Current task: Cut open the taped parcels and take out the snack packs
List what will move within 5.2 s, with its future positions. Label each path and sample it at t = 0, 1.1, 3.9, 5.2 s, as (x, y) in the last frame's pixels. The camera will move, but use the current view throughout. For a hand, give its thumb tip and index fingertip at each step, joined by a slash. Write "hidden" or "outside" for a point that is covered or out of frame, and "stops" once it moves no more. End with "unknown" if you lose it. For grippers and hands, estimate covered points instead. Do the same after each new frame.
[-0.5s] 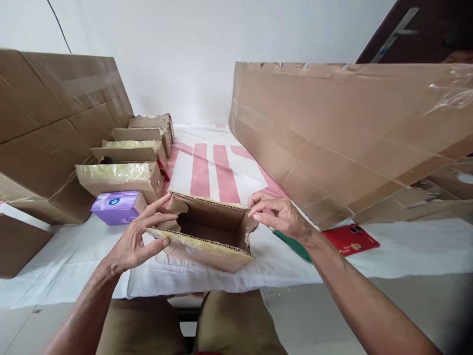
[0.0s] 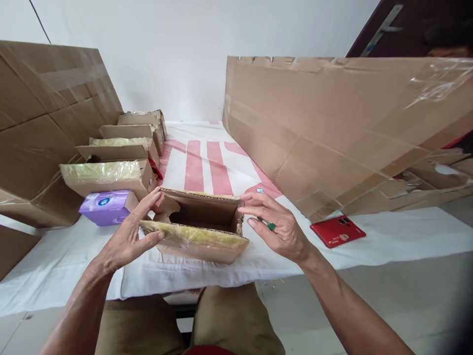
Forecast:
small cardboard box with yellow tape: (198, 229) (201, 223) (97, 201) (106, 180)
left hand: (166, 227)/(163, 191) (168, 227)/(166, 193) (131, 218)/(93, 213) outside
right hand: (250, 217)/(236, 213) (244, 214)/(235, 205) (136, 220)/(140, 204) (152, 201)/(149, 200)

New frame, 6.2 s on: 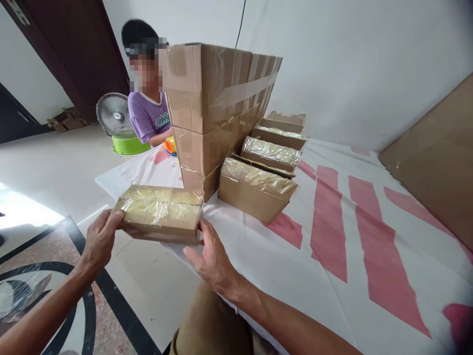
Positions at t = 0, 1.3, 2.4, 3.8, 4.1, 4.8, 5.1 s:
small cardboard box with yellow tape: (160, 214) (352, 320) (373, 332) (364, 327) (366, 327) (368, 329) (374, 332)
left hand: (123, 209)/(125, 218) (331, 317)/(295, 287) (320, 293)/(326, 259) (318, 296)/(322, 256) (317, 295)/(317, 255) (321, 302)/(303, 266) (334, 328)/(303, 277)
right hand: (188, 250)/(192, 217) outside outside outside outside outside outside

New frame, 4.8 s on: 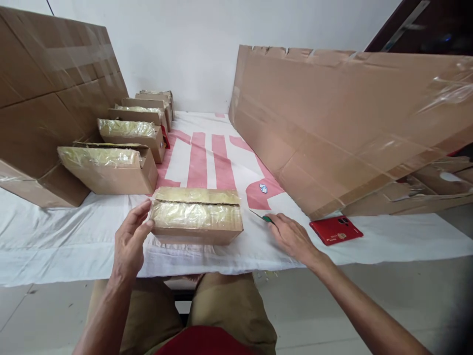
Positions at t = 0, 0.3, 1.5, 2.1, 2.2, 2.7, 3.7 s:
small cardboard box with yellow tape: (196, 215) (197, 214) (198, 227) (199, 218) (202, 219) (198, 221) (192, 221)
green utility knife: (272, 221) (266, 226) hidden hidden hidden (274, 238) (274, 238)
teal and pink soft pack with white lid: hidden hidden (194, 219) (194, 219) (194, 219) (188, 219) (187, 199)
left hand: (153, 217)/(150, 202) (161, 226)/(150, 210) (156, 238)/(161, 228) (156, 227)/(171, 218) (166, 229)/(187, 224) (163, 231)/(161, 206) (145, 234)/(102, 203)
right hand: (270, 222)/(266, 219) (261, 225)/(256, 218) (213, 218)/(208, 199) (214, 200)/(209, 190) (214, 201)/(209, 190) (206, 228)/(192, 212) (213, 195)/(206, 164)

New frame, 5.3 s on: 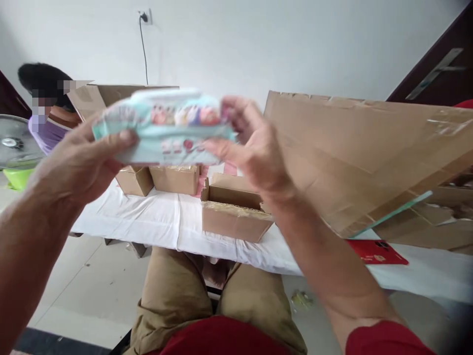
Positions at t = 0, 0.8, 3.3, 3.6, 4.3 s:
teal and pink soft pack with white lid: (163, 128) (162, 191) (169, 195) stops
right hand: (197, 135)/(210, 100) (176, 203)/(180, 186) unknown

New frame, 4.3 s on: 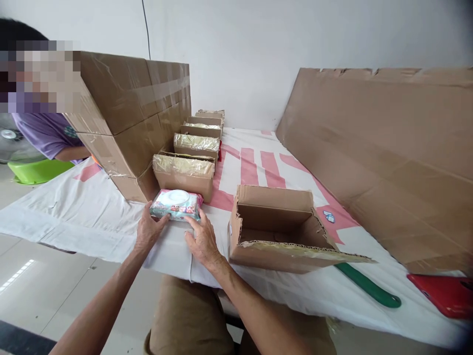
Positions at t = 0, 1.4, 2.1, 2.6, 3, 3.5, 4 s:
small cardboard box with yellow tape: (281, 232) (281, 232) (281, 232) (277, 233) (255, 240) (173, 209) (166, 200)
teal and pink soft pack with white lid: (177, 205) (183, 190) (183, 190) (183, 190) (183, 190) hidden hidden
left hand: (167, 214)/(152, 203) (175, 206)/(159, 194) (220, 260)/(212, 232) (253, 256)/(233, 232) (230, 261)/(210, 241) (153, 224)/(140, 218) (154, 219)/(143, 214)
right hand: (189, 233)/(183, 217) (185, 226)/(187, 208) (319, 350)/outside (317, 274)/(317, 245) (290, 273)/(289, 245) (209, 245)/(211, 215) (205, 243)/(205, 214)

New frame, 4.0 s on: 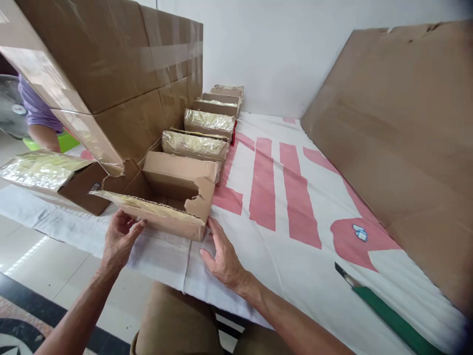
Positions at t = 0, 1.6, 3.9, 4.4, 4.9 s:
small cardboard box with yellow tape: (58, 179) (58, 179) (54, 179) (0, 250) (171, 347)
left hand: (146, 220)/(136, 211) (156, 218)/(142, 209) (19, 165)/(19, 173) unknown
right hand: (204, 250)/(207, 218) (206, 250)/(205, 223) (85, 217)/(95, 187) (74, 303)/(93, 240) outside/(253, 350)

